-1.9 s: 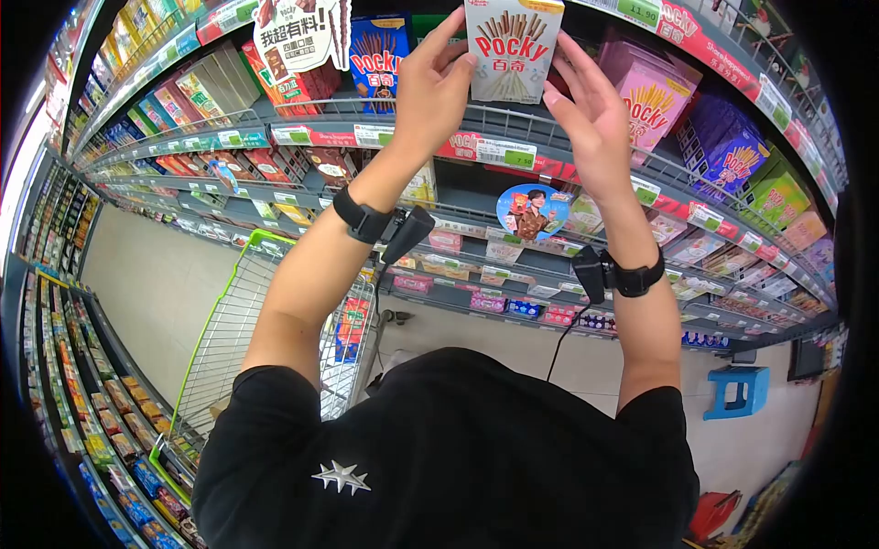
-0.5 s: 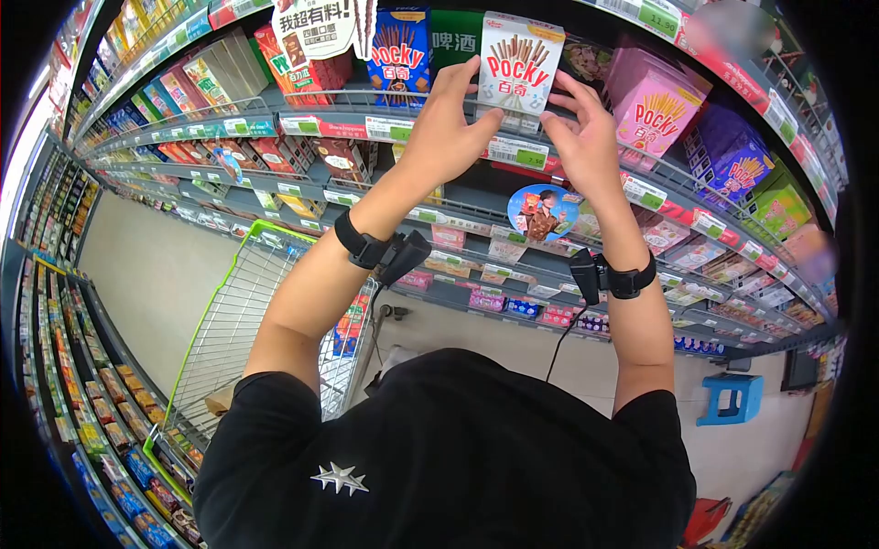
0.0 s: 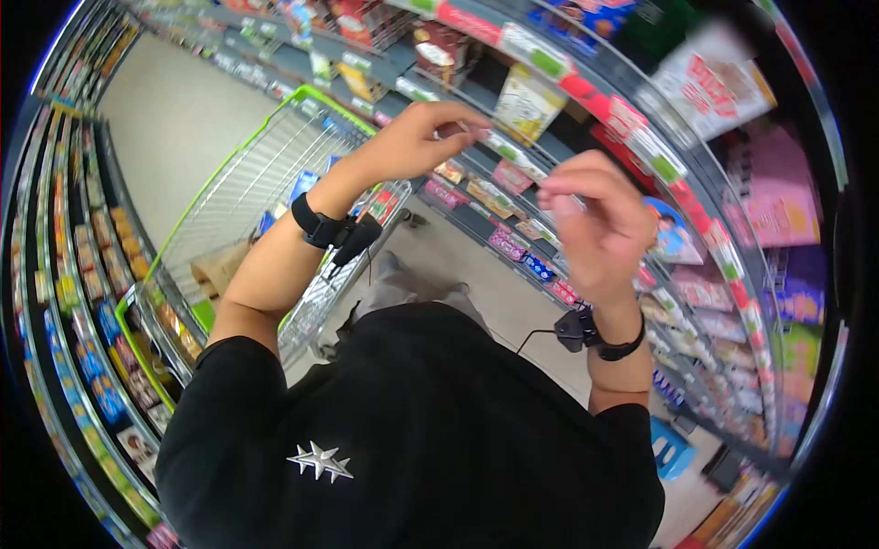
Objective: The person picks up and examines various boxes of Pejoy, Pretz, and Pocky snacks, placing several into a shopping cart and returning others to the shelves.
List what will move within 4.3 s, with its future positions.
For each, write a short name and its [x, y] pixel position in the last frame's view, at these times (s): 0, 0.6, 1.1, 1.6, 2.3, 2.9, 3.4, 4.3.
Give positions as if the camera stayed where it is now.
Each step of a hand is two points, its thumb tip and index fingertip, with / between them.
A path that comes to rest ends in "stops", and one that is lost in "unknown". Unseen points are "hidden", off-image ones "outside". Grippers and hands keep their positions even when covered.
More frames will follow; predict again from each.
blue Pocky box: [358, 229] [358, 229] [358, 229] [348, 231] [337, 194] [554, 291] [561, 281] [552, 266]
stack of blue Pocky boxes: [584, 16] [584, 16] [584, 16] [584, 16] [584, 16] [584, 16] [584, 16] [613, 34]
left hand: [468, 138]/[484, 124] [325, 240]/[327, 236] [340, 245]/[334, 242] [328, 235]/[324, 229] [301, 202]/[310, 190] [541, 312]/[563, 279] [535, 152]/[544, 125] outside
right hand: [560, 193]/[552, 177] [310, 192]/[314, 192] [312, 219]/[321, 222] [317, 218]/[324, 217] [358, 226]/[353, 187] [567, 321]/[579, 284] [565, 323]/[580, 284] [551, 309]/[583, 272]

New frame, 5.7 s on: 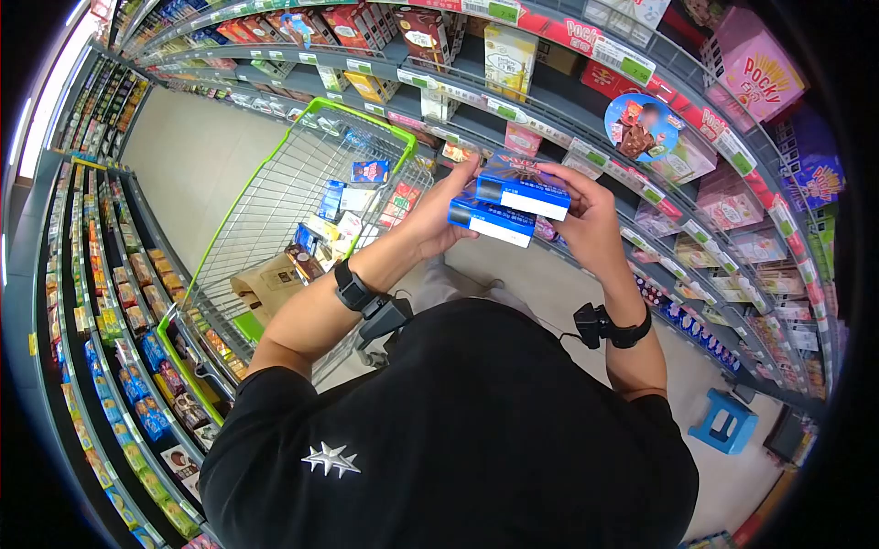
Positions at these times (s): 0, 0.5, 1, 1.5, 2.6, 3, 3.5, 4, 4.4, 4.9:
blue Pocky box: [523, 191] [522, 182] [511, 166] [491, 100] outside outside outside outside stops
stack of blue Pocky boxes: [492, 220] [504, 226] [509, 131] [507, 44] hidden hidden hidden hidden hidden hidden
left hand: [472, 158]/[500, 180] [477, 142]/[512, 169] [484, 159]/[472, 113] [452, 97]/[456, 49] outside outside outside [333, 184]/[331, 175] [340, 248]/[343, 245] [351, 265]/[356, 262]
right hand: [544, 207]/[539, 168] [555, 204]/[545, 165] [553, 186]/[558, 145] [503, 126]/[522, 91] outside outside outside [423, 129]/[417, 123] [340, 162]/[344, 158] [379, 201]/[379, 196]

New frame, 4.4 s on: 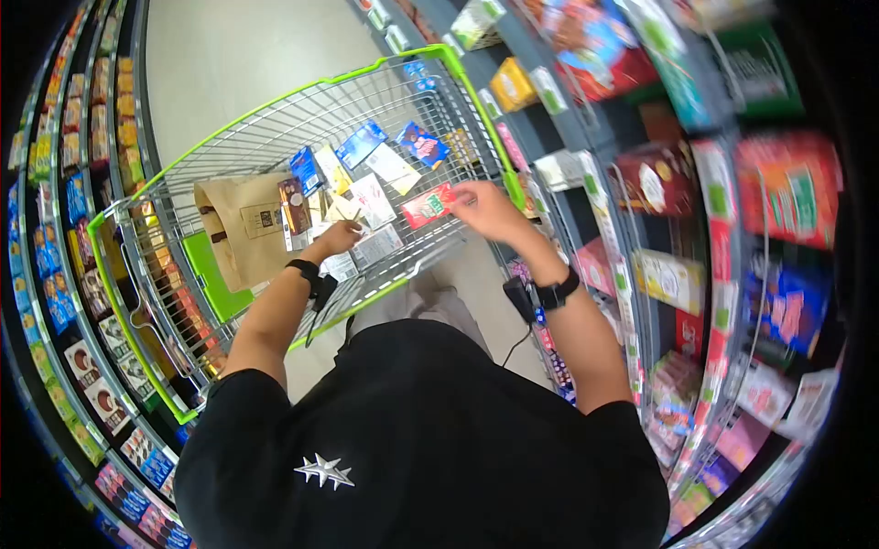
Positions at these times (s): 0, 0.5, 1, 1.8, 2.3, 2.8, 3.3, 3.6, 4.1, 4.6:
red Pretz box: [429, 206] [421, 207] [420, 222] [559, 338] [621, 399] [632, 378] [640, 326] [656, 327] [706, 308] [789, 193]
left hand: [358, 238]/[359, 231] [357, 255]/[361, 250] [360, 248]/[362, 241] [565, 385]/[573, 378] [615, 436]/[640, 429] [632, 362]/[666, 362] [635, 310]/[674, 308] [663, 316]/[699, 338] [727, 347]/[762, 283] [811, 237]/[827, 171]
right hand: [454, 208]/[454, 194] [421, 198]/[421, 186] [420, 220]/[422, 210] [584, 374]/[621, 349] [616, 431]/[638, 421] [642, 402]/[673, 391] [659, 349]/[701, 332] [705, 369]/[723, 318] [748, 381]/[782, 372] [768, 378]/[781, 390]

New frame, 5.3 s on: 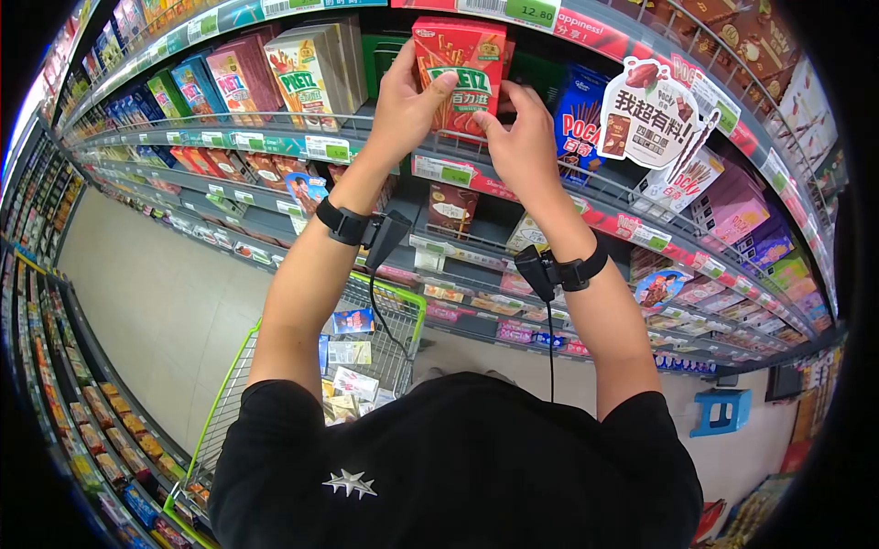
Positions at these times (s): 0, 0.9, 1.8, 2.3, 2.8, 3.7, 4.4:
red Pretz box: [459, 80] [466, 91] [470, 118] stops
brown Pejoy box: hidden hidden hidden hidden [351, 430] [369, 392] [545, 322]
left hand: [458, 76]/[444, 40] [421, 41]/[468, 48] [343, 297]/[347, 289] [353, 424]/[356, 423] [346, 432]/[336, 430] [342, 373]/[352, 369] [501, 323]/[498, 313]
right hand: [482, 115]/[496, 85] [485, 54]/[476, 92] [442, 310]/[429, 300] [365, 374]/[364, 367] [357, 402]/[364, 403] [381, 365]/[368, 365] [589, 330]/[567, 309]

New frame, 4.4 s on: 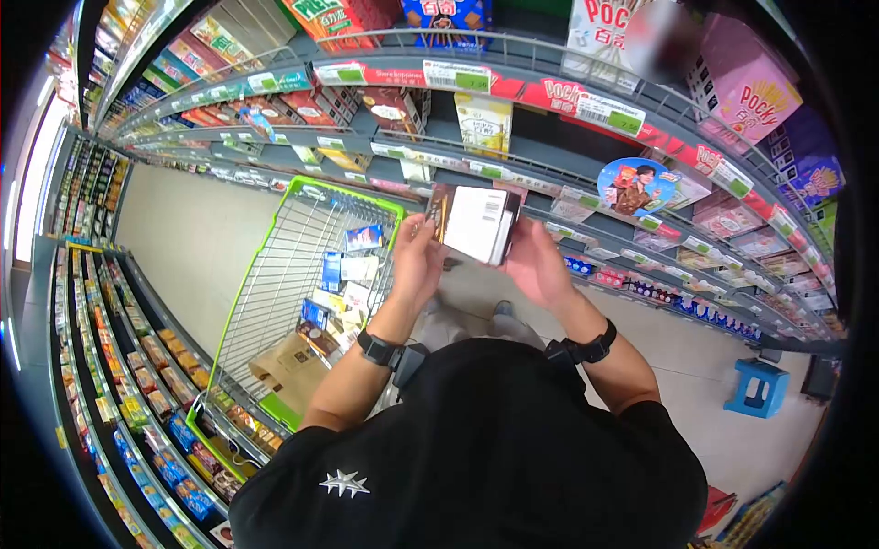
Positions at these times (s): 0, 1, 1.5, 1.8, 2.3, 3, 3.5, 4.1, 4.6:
brown Pejoy box: [474, 224] [356, 238] [316, 229] [311, 194] [315, 200] [335, 218] stops
stack of brown Pejoy boxes: [396, 110] [396, 110] [396, 110] [396, 106] [416, 102] [355, 171] [362, 180] stops
left hand: [430, 224]/[429, 214] [313, 229]/[355, 207] [303, 205]/[330, 190] [294, 189]/[304, 168] [296, 190]/[307, 178] [308, 187]/[322, 177] [302, 188]/[319, 181] [296, 185]/[327, 181] [301, 183]/[331, 178]
right hand: [516, 234]/[496, 207] [363, 251]/[341, 223] [336, 237]/[303, 224] [376, 114]/[407, 77] [394, 98]/[407, 83] [333, 150]/[330, 167] [343, 157]/[336, 172] [348, 163]/[341, 180] [345, 163]/[339, 180]

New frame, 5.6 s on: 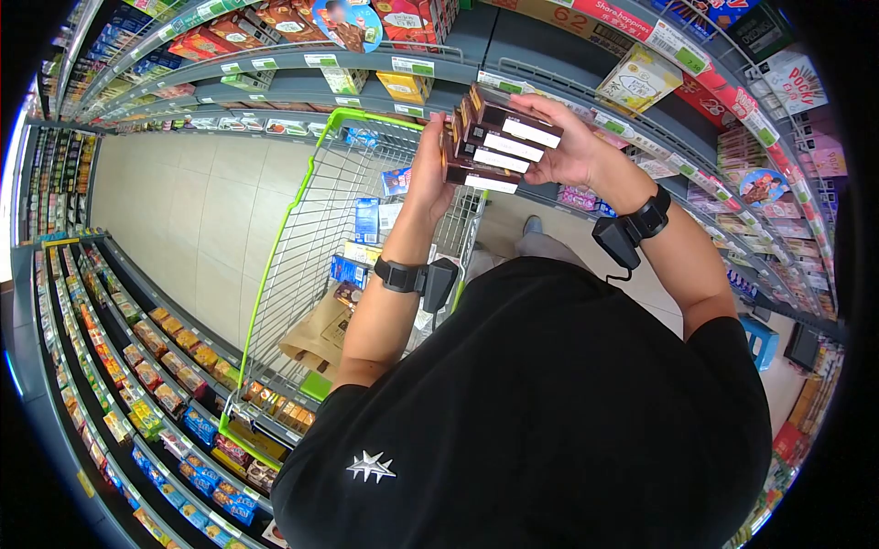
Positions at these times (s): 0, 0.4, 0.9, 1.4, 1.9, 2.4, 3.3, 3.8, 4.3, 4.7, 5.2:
brown Pejoy box: [481, 169] [480, 168] [465, 160] [474, 124] [502, 107] [518, 68] [525, 46] [522, 44] [529, 45] stops
stack of brown Pejoy boxes: [507, 129] [506, 128] [520, 118] [516, 103] [508, 33] [528, 33] hidden hidden hidden hidden hidden
left hand: [436, 115]/[463, 113] [438, 117]/[461, 113] [435, 142]/[424, 110] [459, 111]/[466, 95] [506, 121]/[461, 39] [520, 63]/outside outside outside/[515, 6] outside/[517, 12] [492, 4]/[515, 19] [495, 15]/[507, 21]
right hand: [519, 95]/[503, 117] [516, 95]/[501, 117] [539, 90]/[511, 107] [519, 105]/[525, 78] [524, 127]/[531, 52] [534, 64]/[547, 13] [559, 13]/[548, 11] [565, 15]/[541, 17] [576, 20]/[548, 17] [580, 21]/[553, 14] [585, 40]/[568, 33]

